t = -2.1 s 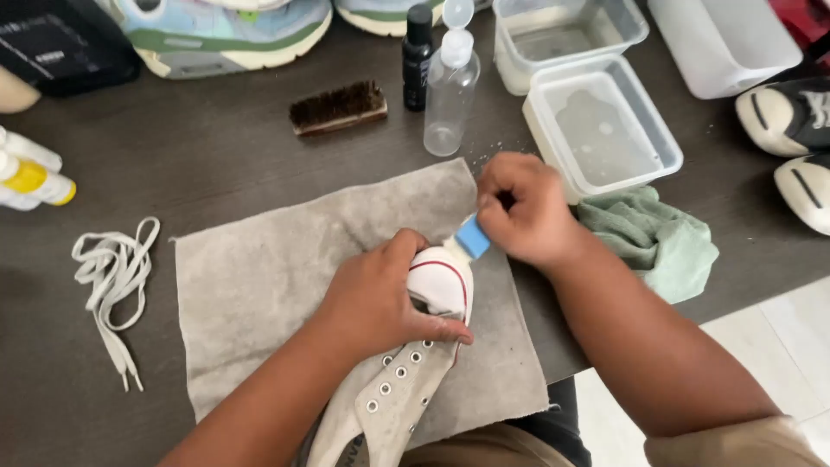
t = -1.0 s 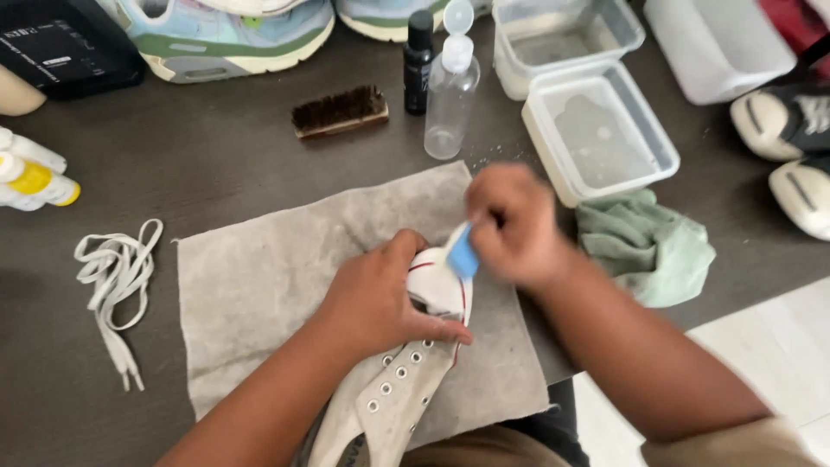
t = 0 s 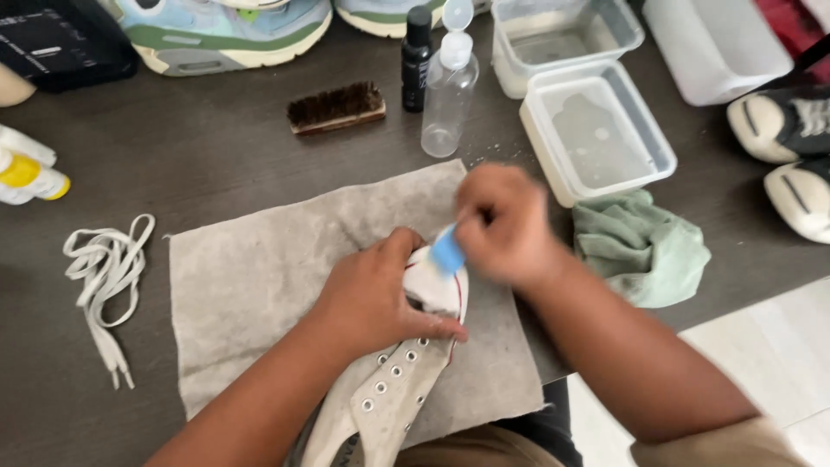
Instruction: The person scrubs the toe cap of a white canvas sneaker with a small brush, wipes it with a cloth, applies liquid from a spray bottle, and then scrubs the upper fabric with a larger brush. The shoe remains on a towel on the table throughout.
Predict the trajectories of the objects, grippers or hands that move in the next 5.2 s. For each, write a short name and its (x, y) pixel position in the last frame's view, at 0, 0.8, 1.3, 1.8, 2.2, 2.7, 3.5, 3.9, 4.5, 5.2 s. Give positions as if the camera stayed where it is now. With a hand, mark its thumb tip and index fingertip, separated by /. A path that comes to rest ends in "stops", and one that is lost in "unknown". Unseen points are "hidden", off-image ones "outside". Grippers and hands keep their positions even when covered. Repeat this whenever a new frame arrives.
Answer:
white canvas sneaker without laces: (399, 362) (399, 363) (397, 363) (397, 363) (392, 367) (391, 365) (389, 372) (390, 371) (387, 375) (386, 378)
small red and blue brush with white bristles: (458, 240) (439, 266) (461, 230) (488, 190) (461, 186) (455, 213) (449, 221) stops
green cloth: (641, 246) (641, 246) (641, 246) (641, 246) (641, 246) (641, 246) (578, 269) (417, 260) (524, 178) (402, 266)
right hand: (457, 210)/(464, 222) (420, 233)/(441, 242) (459, 199)/(477, 215) (505, 159)/(487, 178) (468, 192)/(463, 168) (490, 219)/(480, 192) (610, 280)/(609, 219) (408, 262)/(438, 257) (554, 171)/(543, 176) (456, 314)/(413, 278)

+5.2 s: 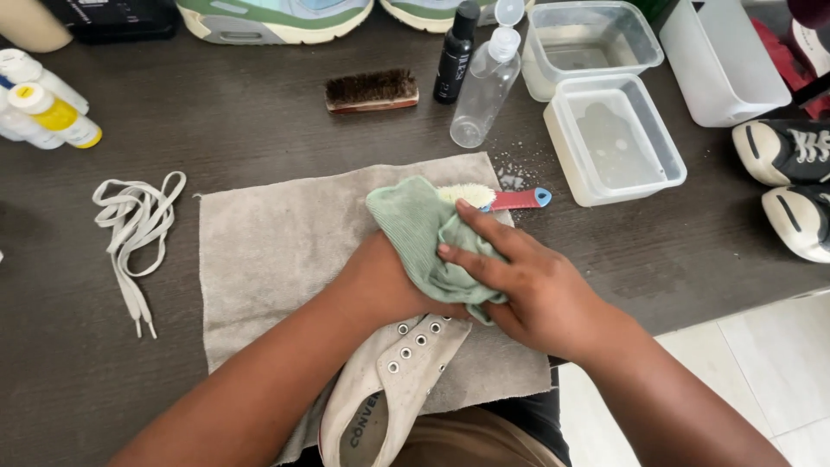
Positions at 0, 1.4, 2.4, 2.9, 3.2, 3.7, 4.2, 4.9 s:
green cloth: (431, 241) (460, 240) (553, 176) (418, 234) (398, 229) (466, 259) (508, 257) (449, 251)
left hand: (480, 314)/(443, 234) (477, 314)/(434, 227) (476, 319)/(439, 225) (473, 311)/(463, 224) (471, 306)/(456, 214) (475, 307)/(439, 227) (474, 312)/(442, 236) (467, 310)/(430, 227)
right hand: (479, 291)/(446, 250) (470, 251)/(466, 212) (570, 197)/(566, 183) (462, 274)/(449, 207) (450, 261)/(428, 192) (521, 302)/(513, 272) (548, 264)/(514, 213) (469, 237)/(436, 205)

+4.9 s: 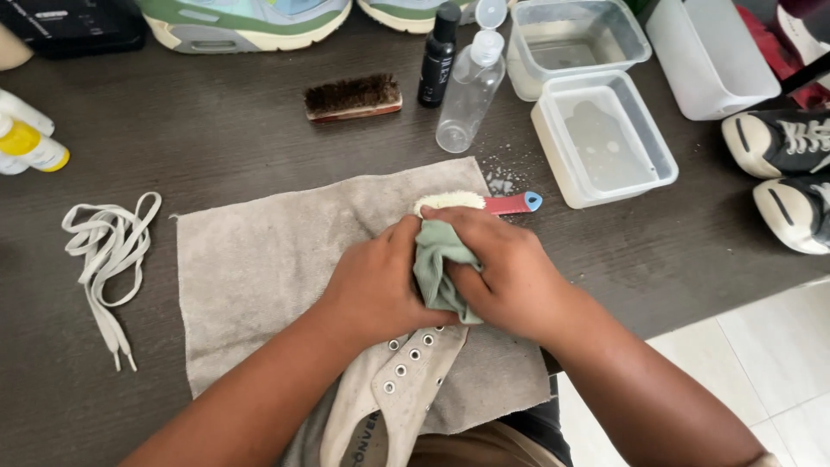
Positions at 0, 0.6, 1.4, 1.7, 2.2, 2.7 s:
green cloth: (441, 266) (481, 307) (694, 248) (671, 253) (674, 247) (612, 258)
left hand: (462, 323)/(421, 238) (461, 309)/(436, 241) (472, 354)/(439, 249) (472, 357)/(433, 257) (467, 310)/(418, 246) (437, 285)/(406, 231)
right hand: (460, 251)/(426, 219) (496, 304)/(474, 267) (727, 288)/(744, 229) (706, 282)/(714, 233) (729, 255)/(760, 207) (616, 295)/(638, 230)

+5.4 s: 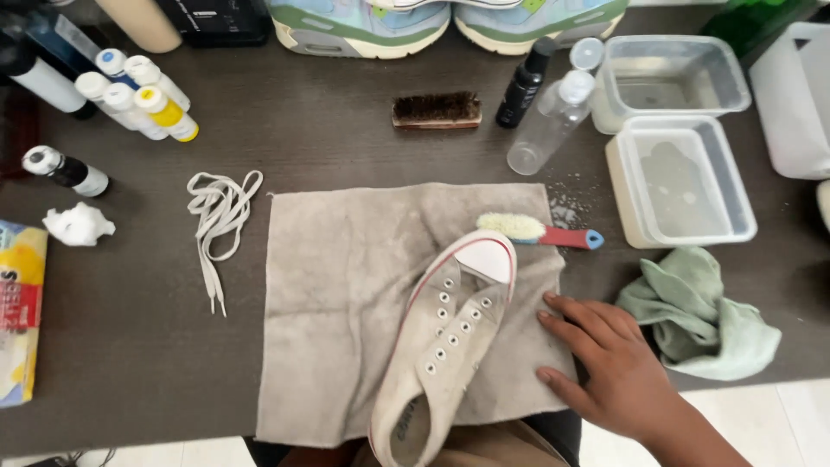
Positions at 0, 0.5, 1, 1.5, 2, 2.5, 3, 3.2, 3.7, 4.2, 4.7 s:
white canvas sneaker without laces: (442, 348) (442, 348) (442, 348) (432, 355) (424, 355) (428, 351) (436, 340) (423, 326) (415, 317) stops
small red and blue brush with white bristles: (538, 232) (538, 232) (538, 232) (522, 229) (433, 173) (393, 157) stops
wooden brush with dark bristles: (437, 112) (437, 112) (437, 112) (437, 112) (437, 112) (437, 112) (409, 117) (408, 117) (415, 95) (495, 231) (500, 239)
clear plastic flip-top bottle: (549, 126) (549, 126) (549, 126) (549, 126) (549, 126) (549, 126) (549, 126) (549, 126) (549, 126) (549, 126) (526, 126)
right hand: (541, 373)/(543, 320) (557, 379)/(559, 332) (573, 328)/(576, 295) (537, 247)/(533, 225) (446, 191)/(450, 168) (407, 169)/(407, 150) (417, 134)/(412, 103) (425, 128)/(419, 103) (408, 136)/(449, 108) (483, 251)/(517, 226) (509, 144)/(558, 99)

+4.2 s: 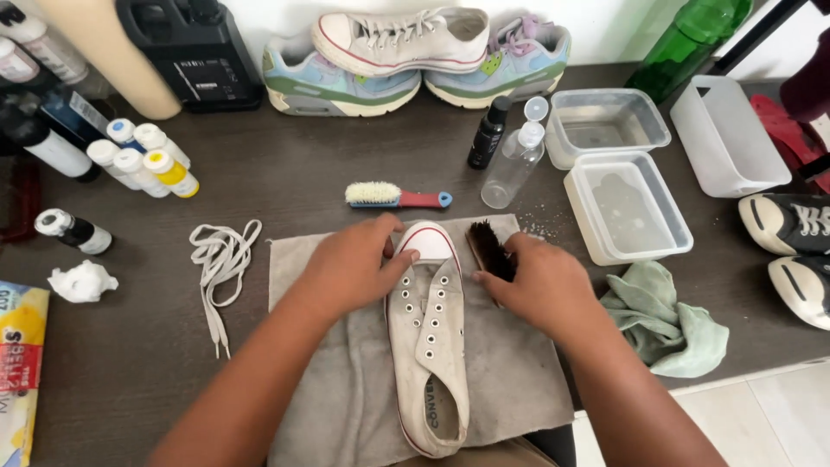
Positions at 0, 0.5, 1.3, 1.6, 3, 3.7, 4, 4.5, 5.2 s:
clear plastic flip-top bottle: (512, 166) (514, 165) (552, 171) (558, 166) (578, 167) (574, 176) (574, 178) (573, 176) (578, 166)
right hand: (485, 274)/(512, 252) (501, 181)/(537, 143) (537, 207)/(550, 161) (544, 204)/(552, 163) (555, 199)/(550, 179) (555, 209)/(528, 202) (553, 207)/(521, 206) (556, 205)/(520, 200) (552, 198)/(536, 176)

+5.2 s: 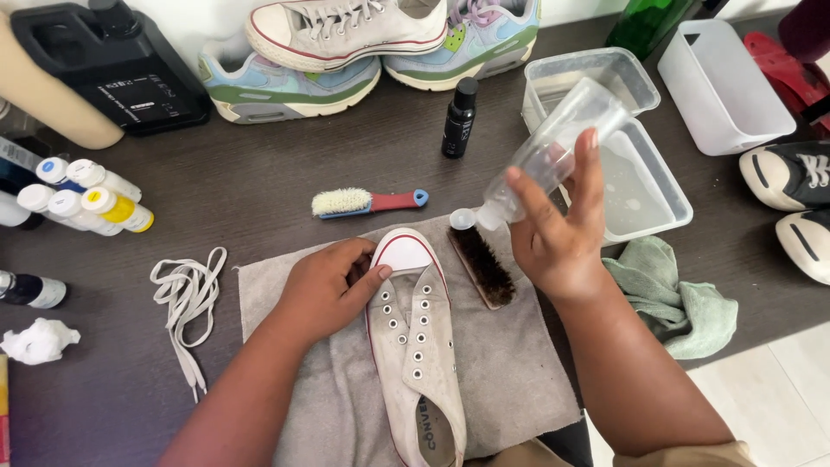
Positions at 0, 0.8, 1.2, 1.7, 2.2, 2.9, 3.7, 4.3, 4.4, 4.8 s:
wooden brush with dark bristles: (481, 266) (481, 266) (481, 266) (481, 266) (484, 256) (662, 159) (615, 180) (611, 176) stops
clear plastic flip-top bottle: (554, 153) (499, 150) stops
right hand: (529, 190)/(506, 172) (498, 148)/(512, 130) (489, 153)/(508, 135) (490, 237)/(526, 201) (488, 282)/(513, 251) (672, 109)/(669, 124) (603, 185)/(623, 171) stops

